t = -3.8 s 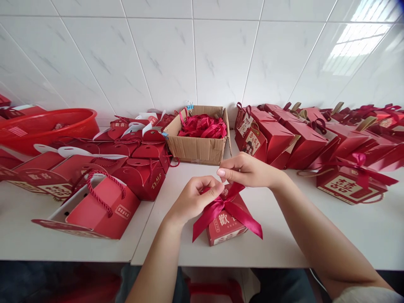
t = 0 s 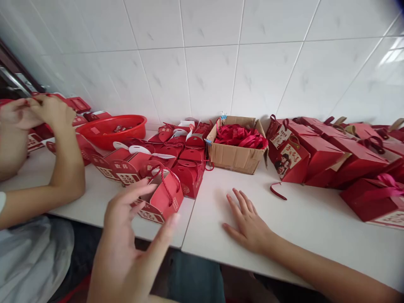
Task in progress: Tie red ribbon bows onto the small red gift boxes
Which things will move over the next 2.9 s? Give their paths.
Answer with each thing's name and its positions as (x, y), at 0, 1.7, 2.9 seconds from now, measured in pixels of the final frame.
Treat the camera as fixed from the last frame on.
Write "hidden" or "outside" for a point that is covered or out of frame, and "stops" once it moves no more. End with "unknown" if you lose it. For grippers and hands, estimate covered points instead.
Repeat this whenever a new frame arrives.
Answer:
red gift box with rope handles: (162, 198) (258, 209) (265, 206)

